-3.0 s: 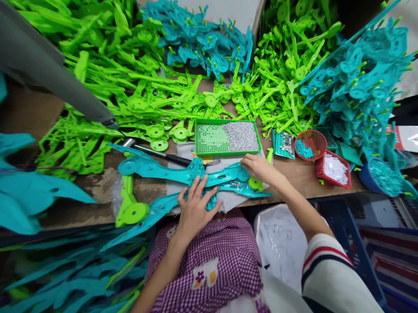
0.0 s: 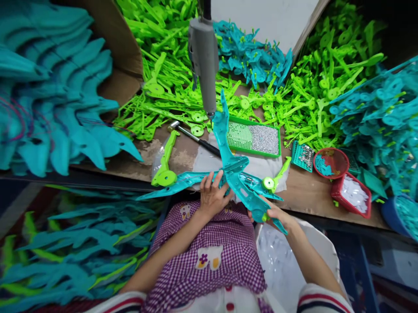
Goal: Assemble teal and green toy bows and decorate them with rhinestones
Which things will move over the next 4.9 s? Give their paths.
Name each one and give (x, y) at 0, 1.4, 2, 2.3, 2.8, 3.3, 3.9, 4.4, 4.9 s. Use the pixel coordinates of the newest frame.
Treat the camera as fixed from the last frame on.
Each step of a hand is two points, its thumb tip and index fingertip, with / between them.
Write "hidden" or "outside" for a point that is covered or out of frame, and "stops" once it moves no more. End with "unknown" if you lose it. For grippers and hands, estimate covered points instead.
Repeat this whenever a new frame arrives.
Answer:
teal bow cover shell: (233, 169) (223, 176) (225, 180) (227, 180) (232, 177) stops
teal bow base with green limbs: (199, 179) (200, 183) (213, 185) (214, 185) (220, 182) (217, 180) (222, 179) stops
gray hanging electric screwdriver: (205, 63) (205, 63) (205, 63) (205, 63) (205, 63) (205, 63) (205, 63) (168, 40) (242, 90)
left hand: (231, 190)/(231, 182) (232, 193)/(227, 189) (211, 207)/(221, 196) (195, 189)/(198, 172) (202, 182)/(204, 170) (204, 185)/(204, 170) (219, 179)/(225, 171) stops
right hand: (266, 210)/(250, 201) (266, 196)/(260, 176) (270, 195)/(261, 175) (269, 196)/(263, 176) (257, 193)/(253, 174) (237, 194)/(230, 178) (240, 195)/(232, 178) (168, 69)/(176, 67) (233, 102)/(236, 106)

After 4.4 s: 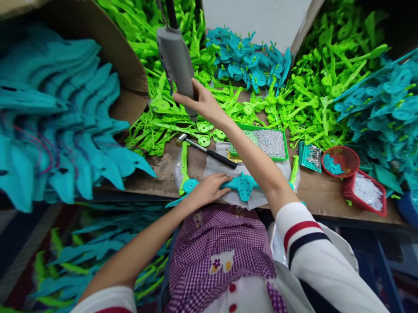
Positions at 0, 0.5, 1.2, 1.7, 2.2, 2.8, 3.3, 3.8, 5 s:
gray hanging electric screwdriver: (179, 70) (252, 106) (247, 106) (248, 134) (242, 150) (258, 109) (258, 110) (283, 131) (262, 155)
left hand: (231, 188)/(235, 179) (229, 187)/(234, 180) (229, 187)/(233, 179) (229, 187)/(233, 180) (229, 188)/(232, 180) (231, 187)/(234, 179) (231, 187)/(234, 179) (231, 187)/(233, 178) (236, 194)/(236, 161)
right hand: (177, 92)/(182, 86) (239, 113)/(242, 116) (239, 113)/(239, 117) (243, 153)/(239, 151) (226, 169)/(233, 171) (254, 111)/(247, 119) (252, 115)/(246, 122) (281, 147)/(259, 144) (245, 175)/(239, 168)

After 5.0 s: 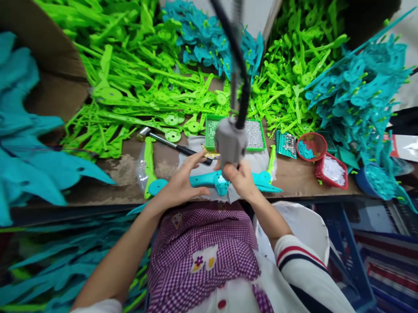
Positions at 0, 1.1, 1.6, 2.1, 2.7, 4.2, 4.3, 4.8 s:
teal bow cover shell: (219, 181) (225, 178) (225, 178) (208, 178) (223, 180) stops
gray hanging electric screwdriver: (231, 146) (177, 93) (147, 60) stops
small teal battery cover: hidden (313, 141) (260, 166) (248, 166) (250, 169) (239, 173) stops
left hand: (212, 190)/(210, 156) (205, 143)/(188, 131) (207, 148)/(175, 128) (248, 174)/(251, 164) (223, 175)/(222, 164) (212, 179)/(208, 173) stops
right hand: (218, 169)/(212, 163) (316, 139)/(314, 140) (263, 159)/(260, 161) (253, 158)/(252, 162) (248, 166)/(250, 168) (241, 175)/(241, 178) (241, 174)/(239, 174) (241, 176)/(239, 172)

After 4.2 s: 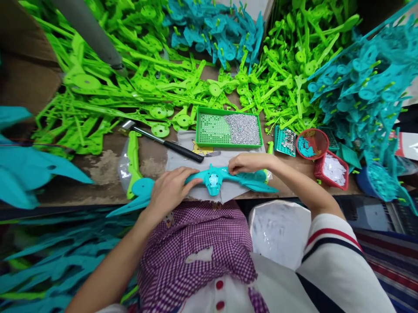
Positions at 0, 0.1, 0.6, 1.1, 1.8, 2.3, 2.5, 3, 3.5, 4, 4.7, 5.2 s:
teal bow cover shell: (213, 179) (213, 179) (214, 179) (214, 180) (215, 180) (198, 181) (200, 180) (199, 182) (215, 181) stops
teal bow base with green limbs: (202, 182) (202, 182) (203, 182) (202, 184) (204, 183) (189, 188) (191, 187) (190, 189) (200, 185) stops
gray hanging electric screwdriver: (88, 28) (88, 28) (88, 28) (88, 28) (88, 28) (88, 28) (88, 28) (88, 28) (68, 9) (185, 79) (195, 86) (175, 76)
left hand: (201, 179)/(198, 172) (201, 179)/(199, 172) (201, 180)/(199, 172) (203, 184)/(201, 173) (203, 185)/(200, 173) (127, 191)/(126, 180) (123, 194)/(134, 186) (136, 195)/(141, 189) (138, 193)/(140, 186) stops
right hand: (233, 175)/(233, 178) (234, 174)/(231, 174) (235, 175)/(232, 170) (221, 174)/(215, 169) (223, 174)/(219, 169) (202, 192)/(192, 180) (205, 190)/(194, 179) (206, 191)/(193, 181) (81, 27)/(108, 5) (177, 89)/(190, 91) (195, 89)/(196, 101) (199, 84)/(187, 94)

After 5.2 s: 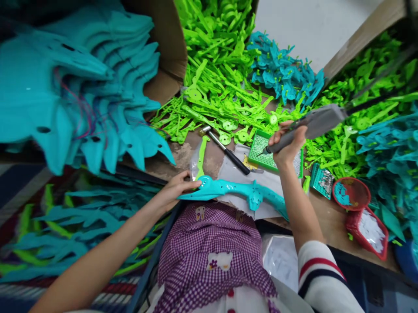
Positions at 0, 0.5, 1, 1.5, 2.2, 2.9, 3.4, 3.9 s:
teal bow cover shell: (253, 195) (230, 189) (224, 190) (233, 189) (253, 191) (253, 191) (255, 191) (251, 191)
teal bow base with green limbs: (241, 193) (221, 195) (215, 196) (225, 194) (241, 191) (241, 191) (245, 191) (239, 189)
gray hanging electric screwdriver: (307, 128) (206, 153) (192, 154) (205, 153) (292, 127) (291, 127) (215, 165) (188, 170)
left hand: (203, 182)/(200, 176) (203, 182)/(199, 177) (203, 183)/(197, 179) (198, 182)/(199, 177) (196, 195)/(191, 189) stops
right hand: (299, 127)/(276, 126) (202, 161)/(196, 157) (182, 166)/(189, 163) (231, 150)/(218, 153) (281, 126)/(272, 129) (285, 125)/(274, 126) (208, 180)/(193, 167) (166, 191)/(179, 186)

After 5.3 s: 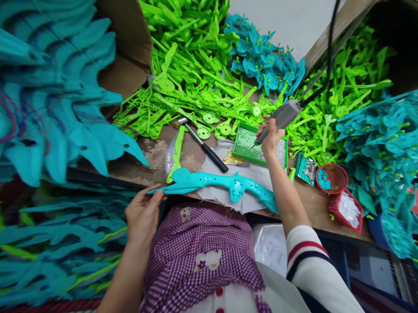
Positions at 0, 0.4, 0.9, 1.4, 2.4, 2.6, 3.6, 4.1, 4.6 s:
teal bow cover shell: (236, 187) (228, 188) (208, 184) (231, 188) (236, 187) (236, 187) (229, 187) (229, 188) (244, 184)
teal bow base with green limbs: (223, 186) (219, 187) (201, 186) (220, 187) (224, 186) (223, 186) (220, 185) (218, 186) (247, 189)
gray hanging electric screwdriver: (280, 119) (239, 147) (205, 146) (236, 133) (263, 109) (262, 107) (236, 144) (238, 148) (265, 142)
left hand: (164, 192)/(157, 185) (203, 190)/(200, 170) (202, 186)/(200, 174) (203, 186)/(201, 172) (204, 186)/(202, 171) (204, 186)/(201, 172) (210, 185)/(210, 175) (212, 187)/(214, 177) (212, 182)/(209, 180)
right hand: (276, 117)/(265, 119) (227, 159)/(208, 149) (182, 163)/(185, 162) (215, 138)/(205, 138) (252, 109)/(243, 112) (251, 108)/(244, 113) (216, 156)/(200, 152) (216, 160)/(210, 155) unknown

